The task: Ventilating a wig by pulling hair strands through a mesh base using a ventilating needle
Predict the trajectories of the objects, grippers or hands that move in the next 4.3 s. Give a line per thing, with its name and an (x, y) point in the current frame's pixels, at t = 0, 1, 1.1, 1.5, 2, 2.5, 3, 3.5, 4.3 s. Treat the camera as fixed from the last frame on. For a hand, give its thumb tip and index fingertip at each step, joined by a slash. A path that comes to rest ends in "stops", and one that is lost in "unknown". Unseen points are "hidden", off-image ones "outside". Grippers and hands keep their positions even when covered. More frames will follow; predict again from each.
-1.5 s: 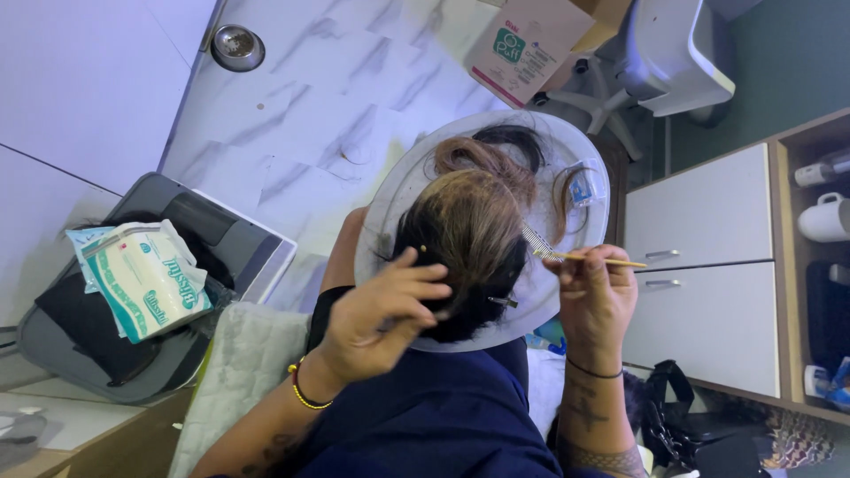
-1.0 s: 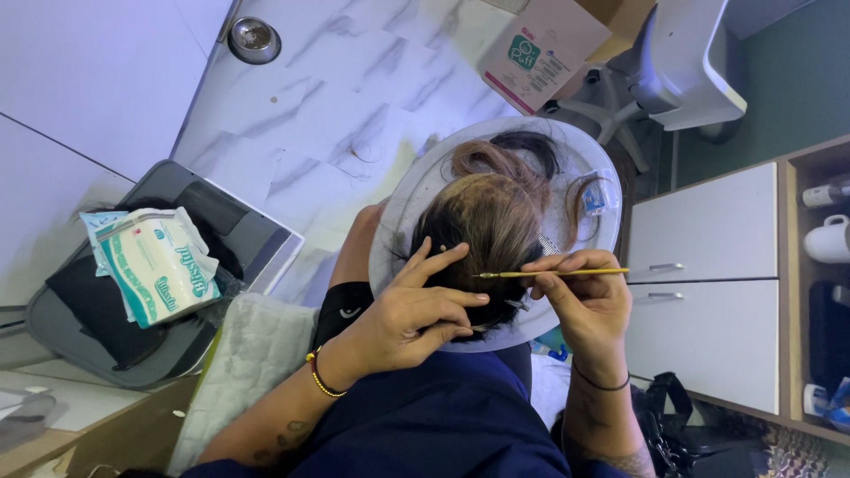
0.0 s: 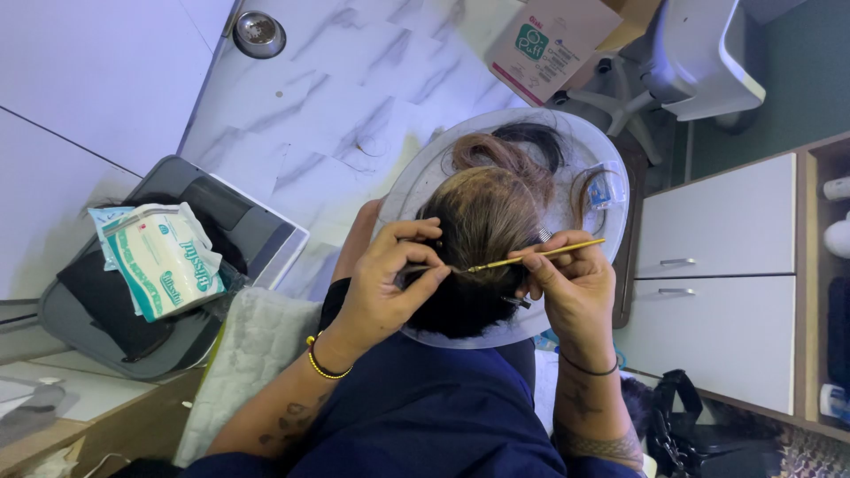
yellow ventilating needle: (537, 255) (540, 264) (541, 259) (534, 209) (554, 154) (577, 269) (551, 272) (550, 266) (532, 247)
small lock of hair strands: (436, 268) (441, 273) (438, 272) (434, 283) (398, 325) (480, 323) (476, 326) (477, 324) (442, 265)
left hand: (447, 271)/(440, 268) (448, 272)/(444, 276) (446, 272)/(441, 276) (441, 283)/(438, 286) (405, 329)/(402, 332) (481, 323)/(475, 325) (476, 322)/(475, 327) (475, 320)/(472, 325) (450, 271)/(444, 267)
right hand: (531, 256)/(549, 246) (537, 259)/(554, 253) (538, 257)/(555, 252) (526, 208)/(543, 202) (541, 153)/(554, 156) (587, 268)/(591, 265) (545, 274)/(568, 269) (544, 267)/(564, 260) (523, 250)/(544, 235)

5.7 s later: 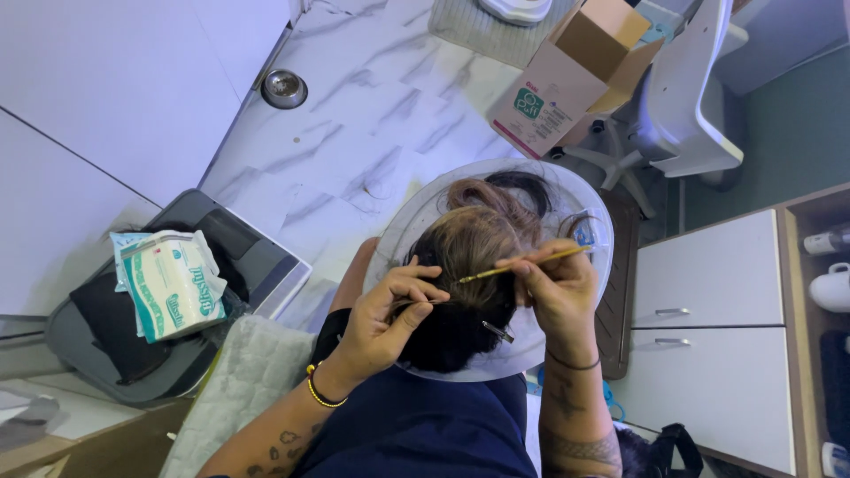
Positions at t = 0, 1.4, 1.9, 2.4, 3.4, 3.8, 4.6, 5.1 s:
yellow ventilating needle: (525, 263) (529, 299) (519, 282) (520, 285) (526, 277) (535, 211) (573, 240) (530, 292)
small lock of hair strands: (422, 303) (453, 347) (451, 345) (423, 305) (418, 304) (423, 312) (454, 355) (457, 349)
left hand: (430, 299)/(427, 304) (455, 348)/(451, 350) (455, 344)/(449, 345) (432, 307)/(428, 304) (427, 303)/(426, 307) (433, 314)/(426, 314) (460, 358)/(452, 358) (457, 346)/(454, 354)
right hand: (519, 263)/(535, 257) (524, 303)/(542, 299) (513, 281)/(531, 272) (515, 286)/(533, 275) (523, 276)/(539, 271) (531, 210)/(542, 210) (571, 239)/(572, 243) (530, 296)/(550, 286)

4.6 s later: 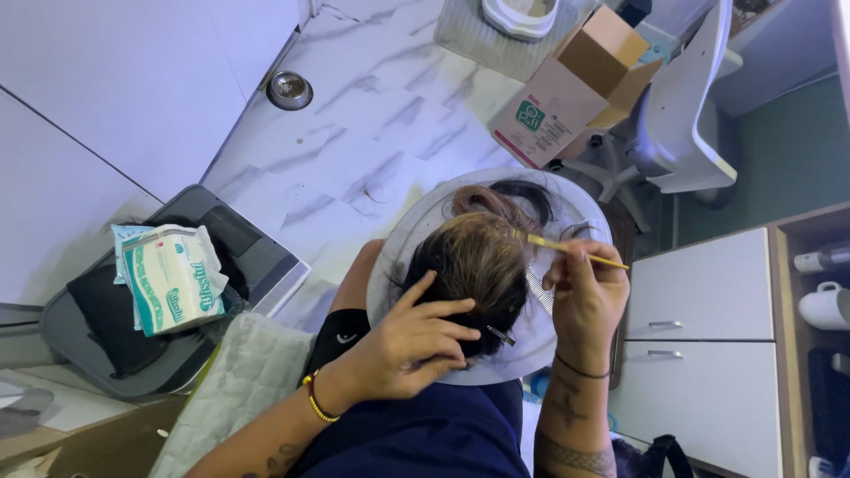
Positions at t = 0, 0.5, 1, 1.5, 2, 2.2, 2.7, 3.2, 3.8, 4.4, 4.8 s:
yellow ventilating needle: (576, 252) (533, 301) (534, 301) (521, 292) (523, 292) (532, 288) (531, 293) (531, 280) (530, 279) (550, 215) (578, 281)
small lock of hair strands: (460, 361) (462, 355) (460, 355) (441, 323) (423, 302) (430, 303) (430, 304) (431, 313) (433, 315) (425, 335) (439, 354)
left hand: (465, 365)/(457, 363) (462, 353)/(459, 360) (463, 356)/(460, 358) (450, 331)/(444, 328) (428, 299)/(427, 305) (440, 302)/(437, 308) (440, 302)/(437, 308) (441, 313)/(434, 317) (443, 318)/(437, 319) (420, 339)/(416, 333) (436, 347)/(437, 349)
right hand: (574, 251)/(575, 255) (534, 305)/(553, 296) (535, 301)/(552, 293) (517, 296)/(533, 283) (521, 293)/(534, 282) (530, 288)/(542, 278) (531, 291)/(544, 286) (533, 278)/(545, 274) (531, 279)/(545, 276) (547, 212)/(553, 219) (586, 279)/(583, 283)

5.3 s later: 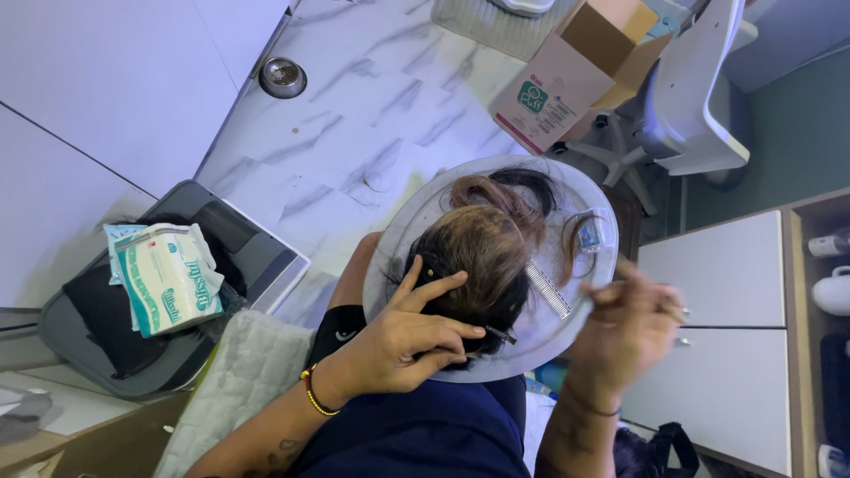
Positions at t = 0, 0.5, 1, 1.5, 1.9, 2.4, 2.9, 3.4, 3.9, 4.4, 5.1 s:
yellow ventilating needle: (644, 291) (540, 309) (538, 308) (527, 289) (524, 290) (531, 293) (532, 294) (539, 243) (567, 288) (539, 303) (526, 292)
small lock of hair strands: (460, 355) (460, 355) (461, 355) (437, 320) (425, 307) (428, 305) (426, 308) (429, 315) (464, 354) (465, 354) (441, 328)
left hand: (464, 354)/(458, 357) (463, 355)/(459, 356) (463, 355)/(459, 355) (445, 325)/(440, 323) (432, 306)/(431, 309) (440, 305)/(436, 310) (438, 308)/(435, 312) (439, 316)/(435, 318) (466, 351)/(461, 357) (463, 349)/(460, 357) (450, 331)/(443, 331)
right hand: (638, 292)/(641, 290) (540, 311)/(560, 308) (536, 311)/(556, 310) (524, 291)/(541, 280) (524, 291)/(539, 280) (531, 290)/(547, 281) (536, 292)/(552, 287) (540, 243)/(556, 239) (576, 284)/(576, 285) (538, 308)/(554, 301) (525, 295)/(540, 284)

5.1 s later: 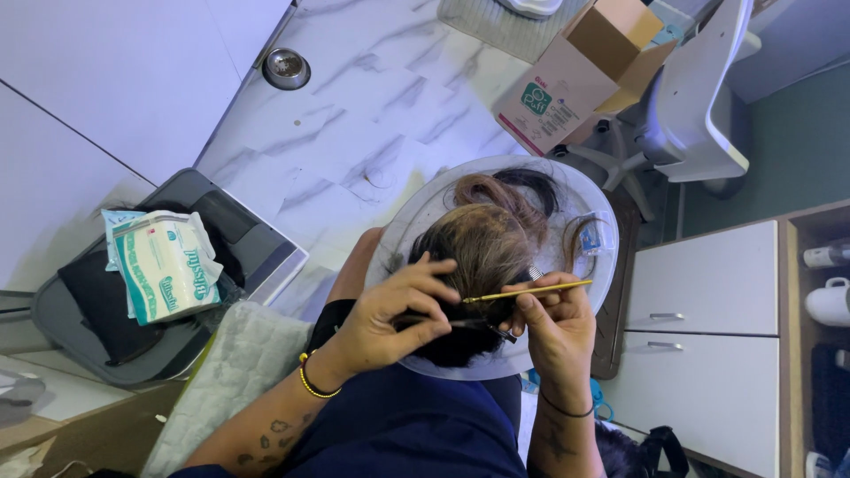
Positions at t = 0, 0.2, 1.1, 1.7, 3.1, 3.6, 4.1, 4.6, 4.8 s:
yellow ventilating needle: (527, 291) (527, 293) (537, 301) (566, 221) (542, 305) (541, 307) (527, 294) stops
small lock of hair strands: (444, 323) (437, 305) (434, 305) (463, 360) (466, 356) (465, 356) (442, 329) (429, 303) (432, 301)
left hand: (452, 326)/(445, 326) (444, 310)/(439, 303) (447, 305)/(444, 309) (460, 356)/(456, 358) (466, 354)/(462, 355) (467, 354)/(461, 354) (452, 335)/(445, 335) (440, 304)/(438, 308) (442, 299)/(439, 305)
right hand: (526, 294)/(541, 284) (524, 294)/(539, 284) (539, 298)/(551, 293) (564, 220)/(573, 227) (543, 308)/(559, 306) (540, 310)/(556, 310) (528, 293)/(543, 287) stops

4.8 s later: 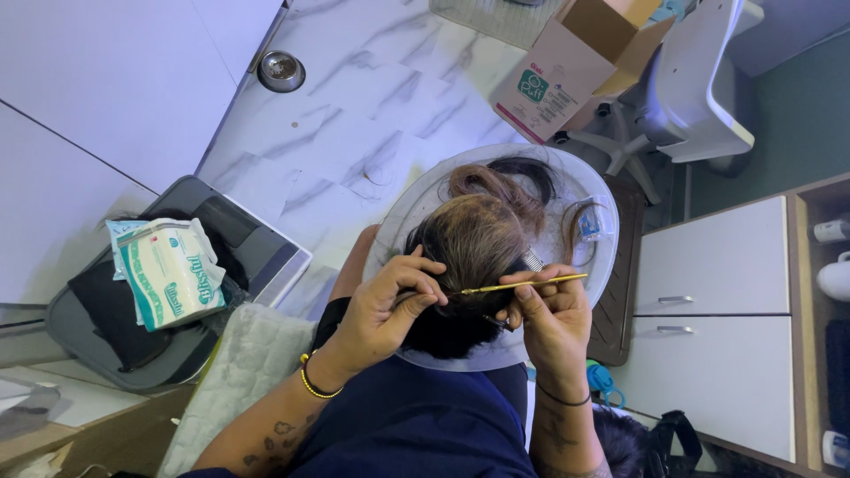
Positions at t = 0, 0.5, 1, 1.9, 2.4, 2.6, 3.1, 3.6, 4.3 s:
yellow ventilating needle: (523, 283) (533, 292) (540, 233) (535, 291) (532, 280) (523, 278) (523, 283) (526, 293) (575, 203)
small lock of hair strands: (425, 295) (426, 295) (427, 304) (464, 342) (463, 343) (462, 342) (423, 297) (429, 294) (449, 352)
left hand: (434, 292)/(432, 298) (436, 295)/(434, 299) (438, 305)/(432, 308) (466, 339)/(460, 343) (464, 340)/(456, 343) (467, 342)/(460, 342) (436, 298)/(433, 300) (441, 292)/(439, 298) (453, 344)/(451, 345)
right hand: (524, 284)/(543, 274) (536, 287)/(550, 283) (545, 228)/(557, 228) (535, 295)/(553, 289) (536, 283)/(547, 280) (526, 277)/(537, 271) (526, 283)/(539, 273) (529, 293)/(546, 285) (569, 198)/(575, 207)

